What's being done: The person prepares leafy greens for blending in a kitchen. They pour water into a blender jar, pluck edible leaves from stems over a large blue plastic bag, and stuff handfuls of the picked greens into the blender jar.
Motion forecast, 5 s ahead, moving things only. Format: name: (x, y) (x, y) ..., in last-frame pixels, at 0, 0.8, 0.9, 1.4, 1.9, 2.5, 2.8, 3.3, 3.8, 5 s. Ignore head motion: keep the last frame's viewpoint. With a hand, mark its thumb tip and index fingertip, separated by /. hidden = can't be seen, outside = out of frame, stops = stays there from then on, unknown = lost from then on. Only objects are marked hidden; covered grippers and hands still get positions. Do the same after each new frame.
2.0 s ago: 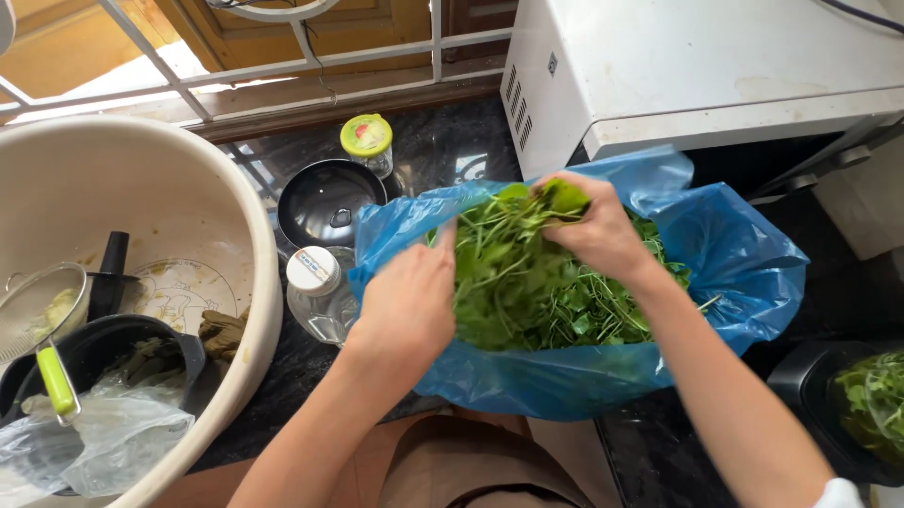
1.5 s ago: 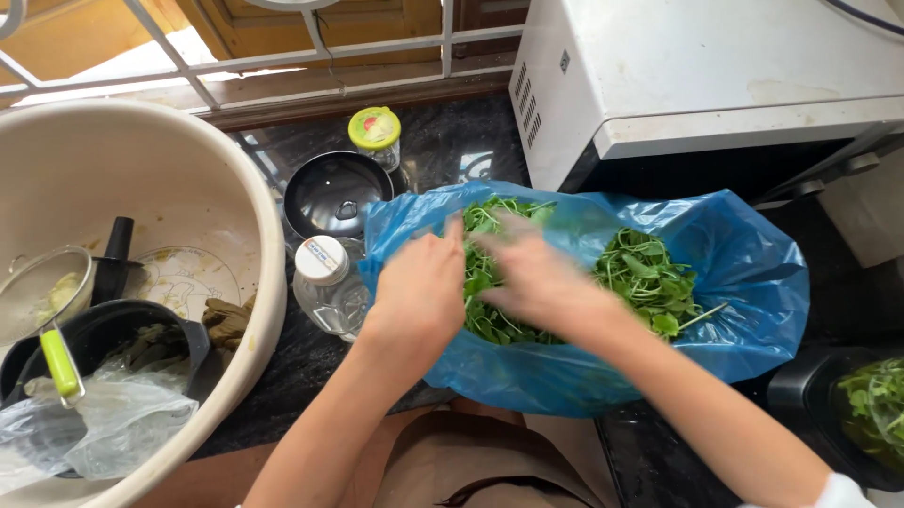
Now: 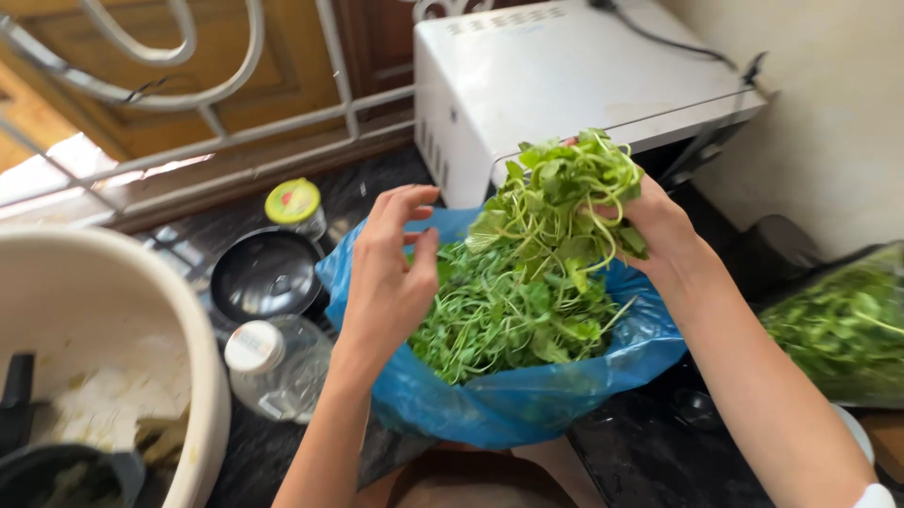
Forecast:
handful of leafy greens: (562, 205) outside outside outside outside outside outside outside outside outside
left hand: (433, 231)/(439, 193) (567, 246)/(587, 187) (610, 273)/(634, 222) (796, 326)/(822, 282) outside outside outside outside outside outside
right hand: (585, 204)/(564, 155) (860, 157)/(846, 127) outside outside outside outside outside outside outside outside

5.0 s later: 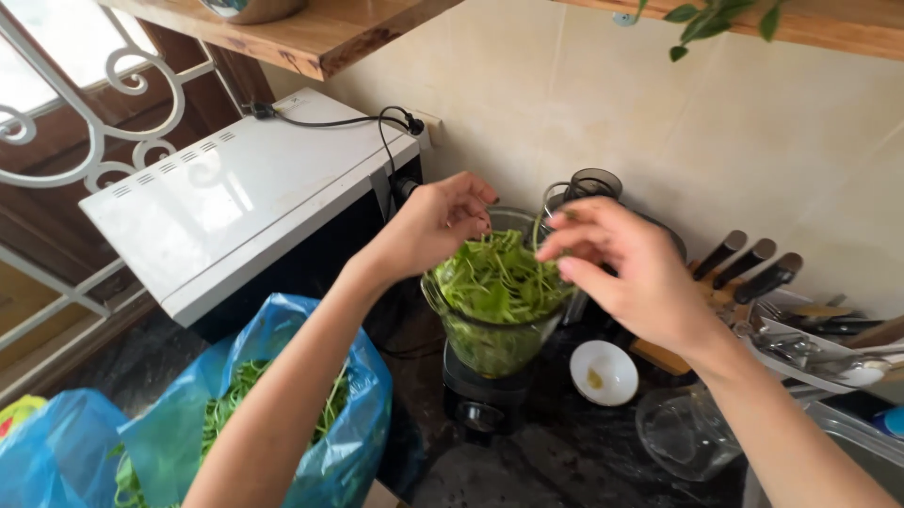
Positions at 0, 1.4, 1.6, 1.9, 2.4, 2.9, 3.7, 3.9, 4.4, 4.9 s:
small leaf scrap: hidden hidden hidden hidden hidden (548, 234) (500, 208) hidden hidden hidden
left hand: (481, 227)/(490, 202) (488, 240)/(492, 206) (493, 237)/(501, 212) (493, 248)/(503, 214) (498, 242)/(502, 195) (470, 211)/(464, 182) (474, 220)/(465, 197) (461, 218)/(457, 197) (465, 241)/(472, 231) (449, 229)/(459, 207)
right hand: (562, 263)/(554, 223) (517, 265)/(517, 214) (517, 262)/(518, 208) (518, 265)/(521, 208) (515, 264)/(522, 197) (542, 250)/(554, 167) (491, 225)/(490, 138) (506, 215)/(507, 144) (508, 226)/(493, 180) (529, 232)/(512, 188)

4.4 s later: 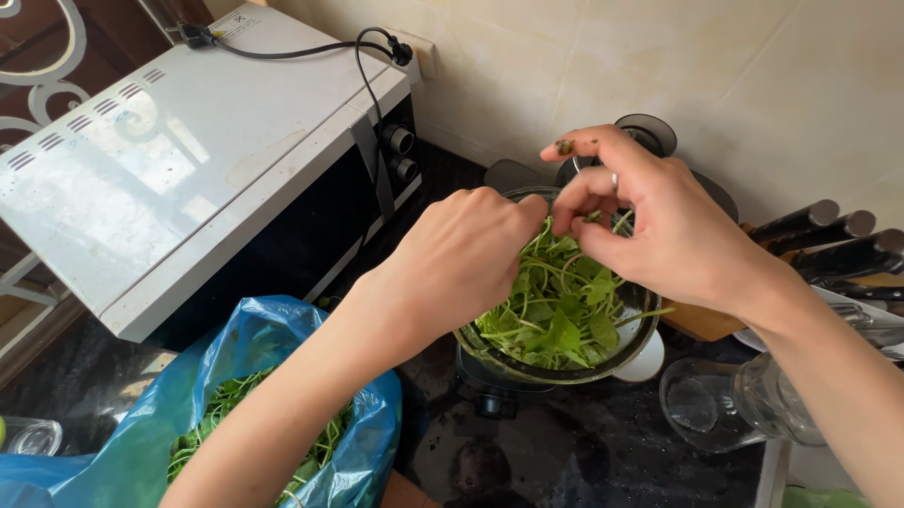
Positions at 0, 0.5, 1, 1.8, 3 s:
left hand: (503, 246)/(513, 232) (486, 237)/(499, 204) (419, 270)/(411, 241) (389, 302)/(383, 281) outside
right hand: (567, 229)/(547, 160) (597, 236)/(572, 170) (546, 262)/(510, 186) (550, 275)/(508, 197) outside

